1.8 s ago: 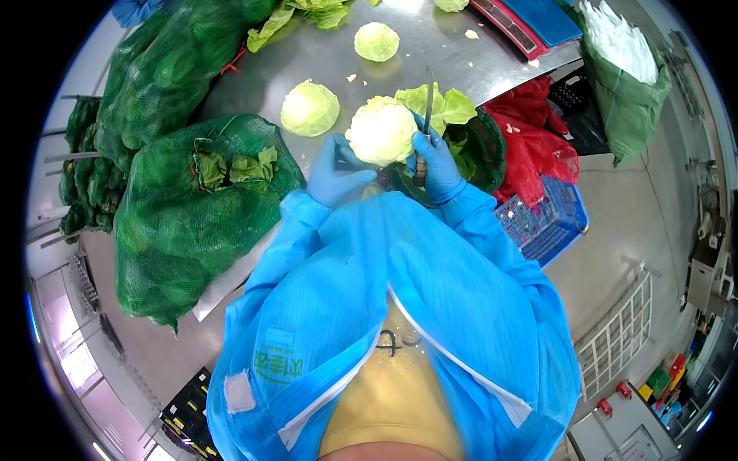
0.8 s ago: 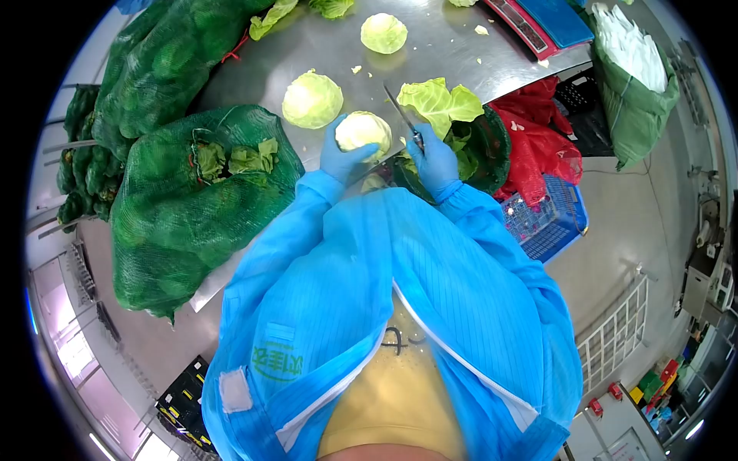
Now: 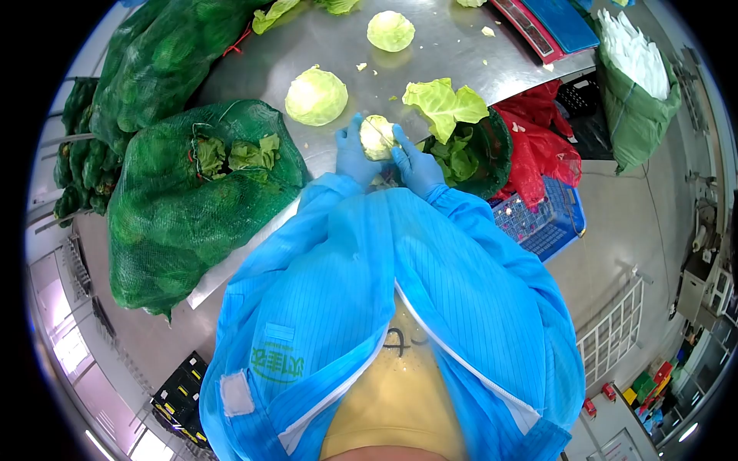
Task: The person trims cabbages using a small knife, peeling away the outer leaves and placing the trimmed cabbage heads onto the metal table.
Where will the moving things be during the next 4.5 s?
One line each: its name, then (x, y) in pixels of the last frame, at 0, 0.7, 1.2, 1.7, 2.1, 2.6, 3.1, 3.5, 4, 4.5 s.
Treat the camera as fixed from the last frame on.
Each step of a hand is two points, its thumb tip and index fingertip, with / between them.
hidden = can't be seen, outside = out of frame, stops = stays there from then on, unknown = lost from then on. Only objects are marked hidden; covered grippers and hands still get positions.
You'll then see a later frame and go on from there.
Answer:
pale green cabbage head: (377, 137) (388, 134) (391, 132) (389, 135) (381, 139) (375, 133) (357, 135) (372, 137) (395, 136) (386, 150)
small knife: (389, 141) (404, 134) (406, 131) (415, 127) (416, 124) (410, 137) (449, 139) (464, 146) (454, 117) (457, 114)
left hand: (393, 162)/(358, 117) (399, 156)/(369, 113) (402, 153)/(373, 109) (397, 160)/(367, 114) (394, 164)/(363, 117) (394, 154)/(351, 119) (363, 140)/(340, 125) (342, 127)/(371, 116) (369, 132)/(393, 123) (392, 180)/(382, 115)
right hand: (393, 153)/(397, 130) (401, 141)/(407, 125) (405, 133)/(409, 122) (415, 130)/(418, 124) (402, 128)/(410, 120) (399, 137)/(407, 121) (436, 143)/(441, 136) (448, 143)/(457, 135) (421, 146)/(423, 122) (425, 143)/(430, 125)

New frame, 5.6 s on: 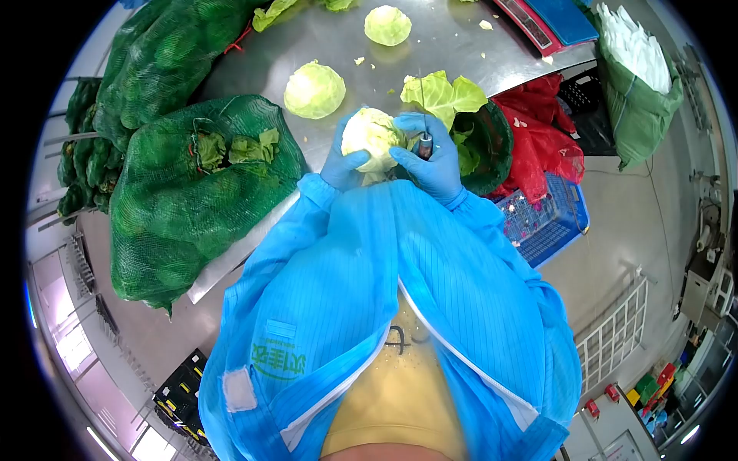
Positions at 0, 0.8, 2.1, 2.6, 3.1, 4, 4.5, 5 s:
pale green cabbage head: (372, 138) (368, 141) (366, 128) (364, 128) (363, 128) (361, 126) (362, 125) (361, 120)
small knife: (424, 121) (393, 125) (453, 117) (391, 127) (379, 156) (413, 115) (424, 103) (460, 117)
left hand: (366, 154)/(366, 111) (370, 158)/(359, 111) (381, 152)/(346, 101) (384, 154)/(345, 100) (384, 154)/(342, 101) (386, 155)/(335, 98) (387, 157)/(338, 97) (362, 136)/(343, 94)
right hand: (394, 154)/(400, 127) (395, 151)/(399, 139) (423, 144)/(432, 146) (405, 142)/(403, 120) (404, 153)/(403, 138) (398, 141)/(405, 132) (399, 139)/(403, 136) (430, 137)/(440, 127)

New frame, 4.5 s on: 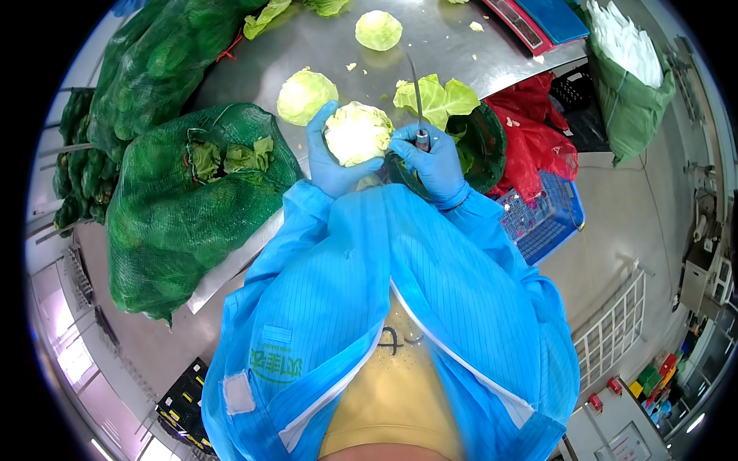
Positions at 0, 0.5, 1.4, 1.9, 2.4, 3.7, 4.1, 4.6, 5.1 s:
pale green cabbage head: (357, 134) (357, 128) (461, 107) (459, 91) (458, 75) (435, 8) stops
pale green cabbage head: (307, 97) (307, 97) (307, 97) (307, 97) (307, 97) (309, 99) (320, 108) (330, 127) (326, 135)
small knife: (419, 109) (454, 122) (489, 102) (499, 115) (506, 114) (453, 117) (397, 113) (352, 111) (341, 139)
left hand: (383, 165)/(333, 106) (358, 145)/(337, 102) (455, 141)/(462, 84) (461, 121)/(449, 70) (460, 74)/(447, 54) (296, 89)/(250, 90) (326, 112)/(294, 92) (345, 157)/(293, 113) (341, 149)/(294, 126)
right hand: (394, 146)/(398, 142) (425, 143)/(435, 132) (464, 126)/(483, 110) (480, 133)/(492, 130) (485, 129)/(495, 119) (436, 139)/(441, 129) (391, 137)/(395, 120) (345, 116)/(348, 102) (352, 151)/(350, 129)

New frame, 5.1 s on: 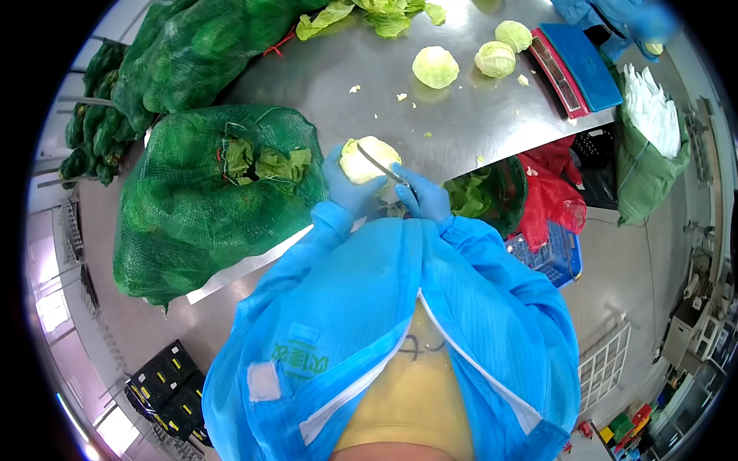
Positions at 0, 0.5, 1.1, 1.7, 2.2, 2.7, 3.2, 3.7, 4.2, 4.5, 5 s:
pale green cabbage head: (369, 161) (377, 159) (384, 153) (391, 155) (384, 160) (365, 164) (365, 168) (366, 168) (370, 175) (390, 192) (395, 167)
small knife: (387, 172) (384, 156) (390, 147) (393, 135) (396, 125) (465, 149) (379, 139) (393, 146) (410, 150) (460, 162) (426, 159)
left hand: (383, 180)/(340, 146) (390, 186)/(361, 136) (400, 178)/(367, 131) (403, 179)/(370, 128) (397, 185)/(370, 135) (371, 184)/(339, 143) (383, 196)/(350, 148) (381, 192)/(351, 147) (383, 200)/(352, 151) (387, 199)/(364, 163) (380, 164)/(391, 177)
right hand: (397, 187)/(396, 163) (395, 169)/(397, 141) (401, 160)/(402, 136) (413, 143)/(416, 136) (400, 140)/(413, 137) (447, 155)/(453, 152) (371, 157)/(382, 152) (386, 157)/(396, 152) (406, 161)/(411, 157) (459, 167)/(462, 165) (412, 170)/(421, 149)

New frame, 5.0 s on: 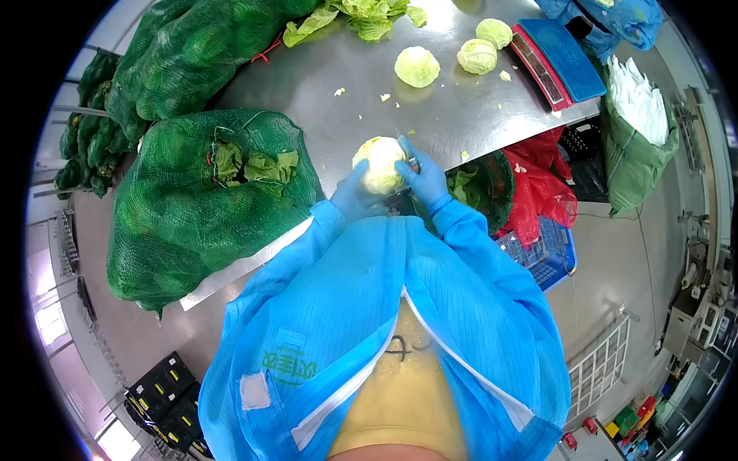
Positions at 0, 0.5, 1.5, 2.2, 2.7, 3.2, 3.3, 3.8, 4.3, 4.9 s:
pale green cabbage head: (379, 165) (392, 158) (391, 141) (404, 141) (403, 146) (380, 137) stops
small knife: (409, 156) (435, 117) (397, 139) (418, 134) (431, 131) (470, 144) (471, 141) (414, 142) (397, 128) (449, 155)
left hand: (364, 161)/(376, 176) (382, 186)/(394, 129) (401, 168)/(370, 117) (413, 169)/(381, 119) (408, 174)/(381, 123) (396, 159)/(352, 120) stops
right hand: (396, 167)/(404, 146) (420, 130)/(424, 119) (406, 156)/(412, 131) (423, 145)/(425, 137) (418, 133)/(428, 128) (454, 156)/(466, 149) (454, 162)/(470, 149) (403, 147)/(408, 135) (398, 151)/(405, 135) (432, 155)/(437, 153)

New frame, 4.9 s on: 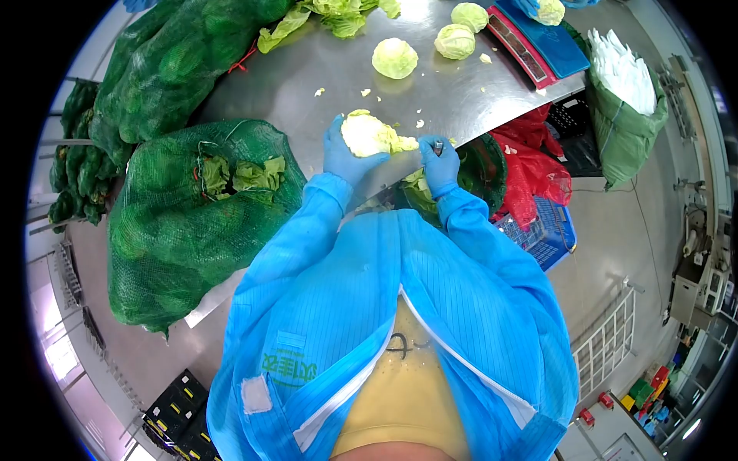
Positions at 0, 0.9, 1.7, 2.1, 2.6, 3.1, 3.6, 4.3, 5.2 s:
pale green cabbage head: (367, 135) (362, 149) (371, 153) (375, 153) (376, 157) (347, 174) (367, 159) (375, 160) (386, 165)
small knife: (436, 144) (407, 148) (420, 153) (403, 145) (424, 128) (380, 158) (381, 152) (383, 152) (383, 135)
curled pale cabbage leaf: hidden (391, 148) (442, 137) stops
left hand: (383, 157)/(339, 117) (372, 156)/(338, 138) (390, 179)/(354, 131) (393, 179)/(357, 133) (381, 187)/(356, 132) (353, 179)/(344, 168) (379, 186)/(347, 139) (386, 184)/(352, 139) (391, 189)/(362, 142)
right hand: (419, 145)/(424, 143) (400, 153)/(403, 136) (409, 158)/(415, 142) (390, 162)/(394, 154) (407, 135)/(414, 118) (366, 170)/(371, 153) (389, 166)/(393, 134) (392, 166)/(392, 140) (390, 153)/(393, 139)

